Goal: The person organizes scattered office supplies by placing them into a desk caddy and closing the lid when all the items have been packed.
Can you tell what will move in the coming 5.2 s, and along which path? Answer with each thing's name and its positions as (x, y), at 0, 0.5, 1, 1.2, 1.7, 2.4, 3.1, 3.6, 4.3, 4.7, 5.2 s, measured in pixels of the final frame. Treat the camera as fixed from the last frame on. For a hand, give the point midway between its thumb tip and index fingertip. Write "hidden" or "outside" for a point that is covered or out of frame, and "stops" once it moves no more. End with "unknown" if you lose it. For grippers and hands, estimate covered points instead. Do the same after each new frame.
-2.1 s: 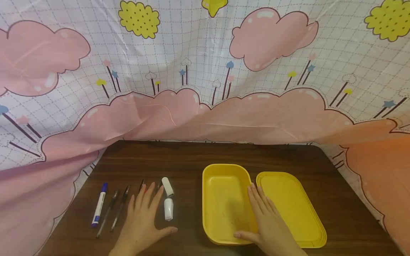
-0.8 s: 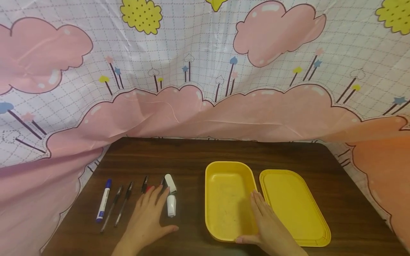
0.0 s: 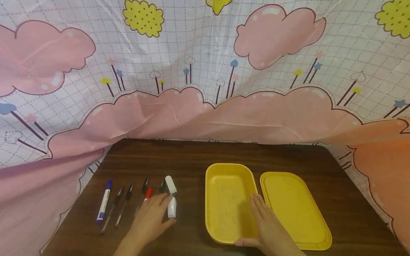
small white stapler: (172, 208) (172, 208) (171, 209) (172, 207) (172, 201) (192, 182) (225, 171) (237, 174) (240, 183) (236, 184) (235, 183)
left hand: (177, 207) (177, 207) (177, 207) (177, 205) (177, 200) (196, 182) (228, 171) (241, 174) (243, 183) (240, 184) (238, 183)

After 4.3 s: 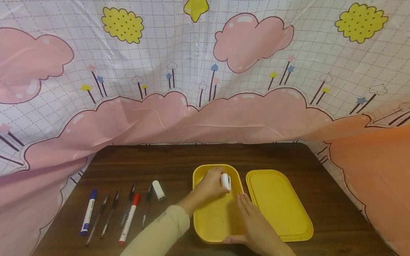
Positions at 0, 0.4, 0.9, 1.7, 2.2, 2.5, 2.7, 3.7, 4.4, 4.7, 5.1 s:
left hand: (229, 182) (227, 183) (225, 183) (224, 178) (224, 163) (221, 153) (219, 146) (189, 138) (160, 157) (156, 167) (159, 180)

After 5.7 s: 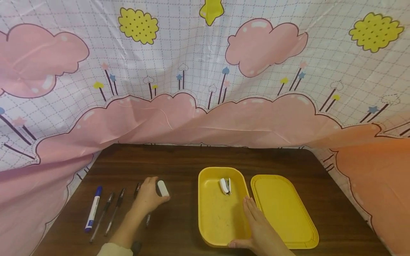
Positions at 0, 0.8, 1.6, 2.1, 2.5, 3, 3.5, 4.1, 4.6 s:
white and gray stapler: (163, 188) (163, 187) (177, 168) (198, 161) (207, 162) (213, 169) (216, 176) (215, 181) (214, 185)
left hand: (166, 186) (167, 185) (183, 167) (202, 160) (210, 161) (215, 167) (219, 175) (219, 180) (219, 185)

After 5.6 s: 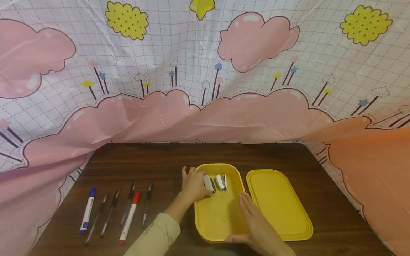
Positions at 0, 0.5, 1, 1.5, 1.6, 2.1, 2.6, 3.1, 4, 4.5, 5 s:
left hand: (213, 183) (210, 183) (210, 183) (212, 181) (212, 181) (210, 176) (199, 168) (169, 168) (146, 176) (151, 188) (155, 199)

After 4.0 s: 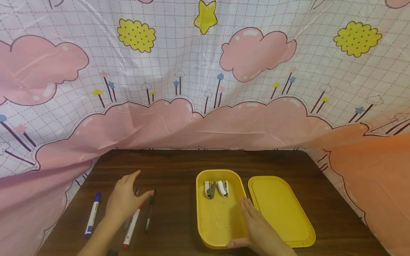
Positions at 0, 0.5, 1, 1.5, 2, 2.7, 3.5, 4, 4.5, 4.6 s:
black gel pen: (151, 210) (151, 210) (151, 210) (151, 210) (151, 208) (155, 199) (186, 179) (205, 180) (219, 195) (220, 198)
left hand: (150, 180) (155, 192) (159, 203) (156, 207) (154, 210) (157, 205) (189, 185) (208, 187) (222, 202) (223, 204)

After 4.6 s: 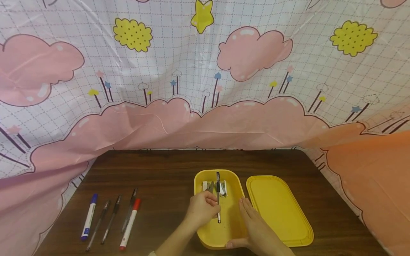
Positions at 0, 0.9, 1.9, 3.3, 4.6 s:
black gel pen: (218, 198) (230, 213) (233, 217) stops
left hand: (221, 204) (232, 219) (232, 228) (228, 203) (160, 180)

